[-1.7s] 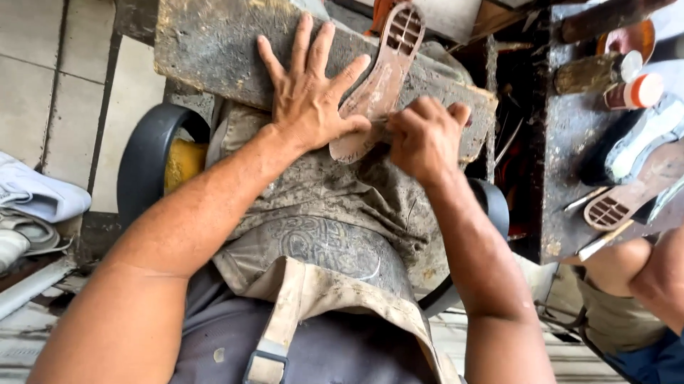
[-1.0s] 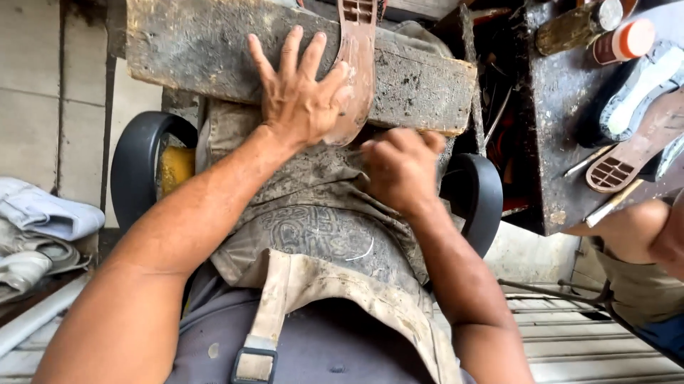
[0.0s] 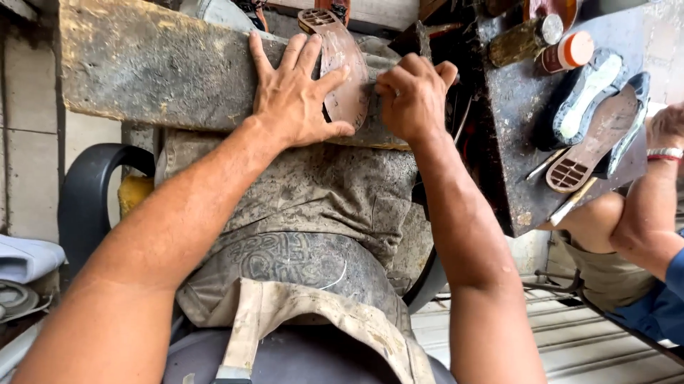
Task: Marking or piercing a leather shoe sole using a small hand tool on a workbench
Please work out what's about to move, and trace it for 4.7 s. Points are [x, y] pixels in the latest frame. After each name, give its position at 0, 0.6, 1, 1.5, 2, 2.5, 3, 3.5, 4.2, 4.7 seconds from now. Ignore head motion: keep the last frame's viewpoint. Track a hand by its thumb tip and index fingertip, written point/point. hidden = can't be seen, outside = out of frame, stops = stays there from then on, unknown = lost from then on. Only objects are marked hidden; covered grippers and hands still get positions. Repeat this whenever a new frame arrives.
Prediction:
small knife tool: [385, 90] [384, 93] [378, 100] [378, 94] [372, 104] [377, 95] [377, 91] [376, 106] [367, 121] [390, 105]
left hand: [355, 129]/[345, 69] [352, 130]/[344, 68] [350, 131]/[344, 70] [350, 134]/[343, 70] [349, 133]/[342, 69] [348, 134]/[341, 67] [348, 136]/[343, 66] [351, 138]/[342, 69] [336, 139]/[354, 85] [360, 127]/[368, 69]
right hand: [388, 85]/[381, 90] [384, 89]/[383, 95] [390, 94]/[383, 102] [386, 87]/[380, 102] [384, 91]/[375, 105] [386, 91]/[379, 103] [386, 85]/[380, 93] [376, 102]/[374, 109] [374, 122]/[373, 126] [394, 103]/[391, 105]

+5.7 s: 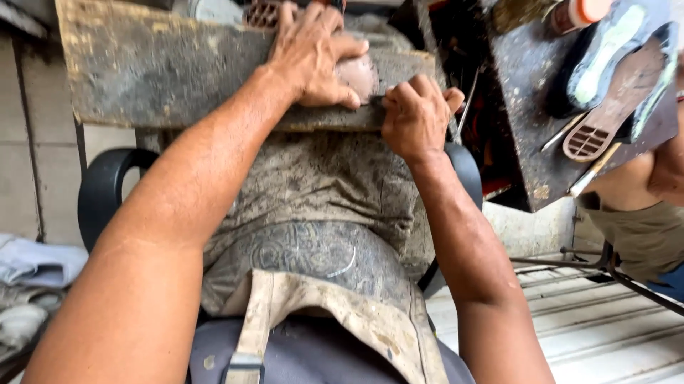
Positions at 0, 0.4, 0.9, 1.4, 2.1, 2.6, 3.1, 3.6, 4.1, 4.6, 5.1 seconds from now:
brown shoe sole: [318, 48] [318, 50] [283, 51] [273, 76] stops
small knife tool: [386, 99] [394, 88] [428, 105] [377, 68] [375, 81] [376, 80] [375, 81] [370, 67] [362, 62] [362, 58] [368, 69]
left hand: [362, 107]/[364, 51] [364, 106]/[365, 49] [356, 49]/[339, 54] [355, 104]/[343, 65] [353, 105]/[342, 67] [353, 106]/[343, 65] [353, 105]/[344, 64] [354, 105]/[329, 59] [352, 108]/[314, 72] stops
right hand: [395, 100]/[394, 100] [396, 94]/[396, 97] [420, 107]/[425, 104] [379, 72]/[380, 71] [380, 76]/[381, 81] [382, 76]/[379, 83] [380, 82]/[379, 86] [382, 61]/[378, 74] [373, 60]/[368, 66] [378, 58]/[374, 70] [376, 60]/[372, 72]

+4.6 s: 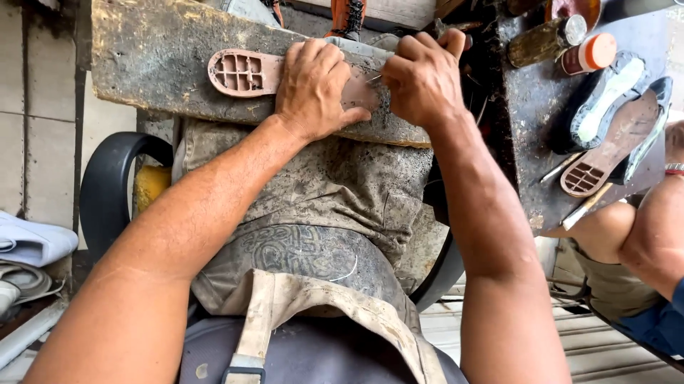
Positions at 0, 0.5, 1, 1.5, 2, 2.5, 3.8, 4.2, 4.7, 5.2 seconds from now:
brown shoe sole: [294, 79] [294, 77] [294, 81] [294, 82] [326, 130] [328, 130] [334, 103] [333, 99] [329, 97] [330, 106]
small knife tool: [386, 75] [390, 85] [388, 91] [396, 106] [390, 84] [375, 117] [380, 83] [366, 81] [361, 70] [351, 98]
left hand: [372, 122]/[339, 80] [373, 120]/[338, 80] [369, 120]/[340, 79] [370, 121]/[339, 80] [354, 129]/[350, 80] [349, 142]/[347, 74] [365, 123]/[339, 57] [349, 141]/[341, 47] [346, 145]/[339, 49] [342, 144]/[338, 49]
right hand: [401, 76]/[395, 87] [399, 78]/[393, 89] [399, 81]/[393, 93] [400, 103]/[401, 110] [388, 88]/[390, 83] [384, 107]/[382, 116] [377, 87]/[378, 81] [363, 81]/[369, 88] [368, 80]/[363, 81] [361, 92]/[362, 94]

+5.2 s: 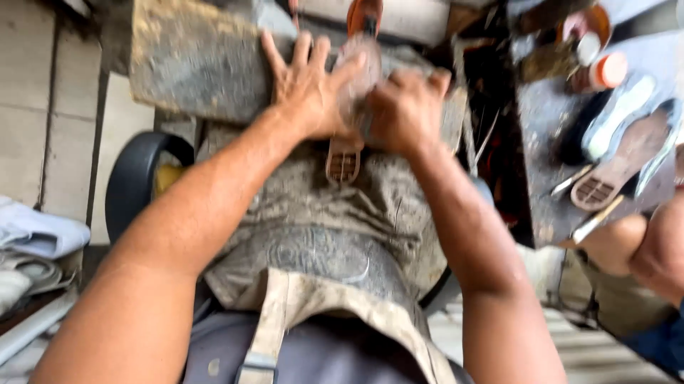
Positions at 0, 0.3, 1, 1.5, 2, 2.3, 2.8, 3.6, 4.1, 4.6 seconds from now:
small knife tool: [372, 100] [382, 90] [384, 97] [380, 88] [365, 116] [370, 123] [364, 124] [423, 147] [450, 156] [434, 170]
left hand: [362, 144]/[361, 52] [364, 145]/[361, 55] [364, 144]/[359, 51] [364, 144]/[362, 52] [358, 147]/[361, 56] [355, 154]/[362, 55] [348, 161]/[361, 56] [407, 148]/[397, 88] [307, 118]/[299, 121] [335, 157]/[319, 130]
right hand: [382, 94]/[383, 96] [393, 86]/[387, 95] [394, 94]/[393, 106] [387, 88]/[386, 93] [365, 119]/[374, 112] [379, 119]/[381, 122] [377, 120]/[375, 127] [418, 153]/[423, 138] [446, 160]/[449, 146] [431, 180]/[434, 169]

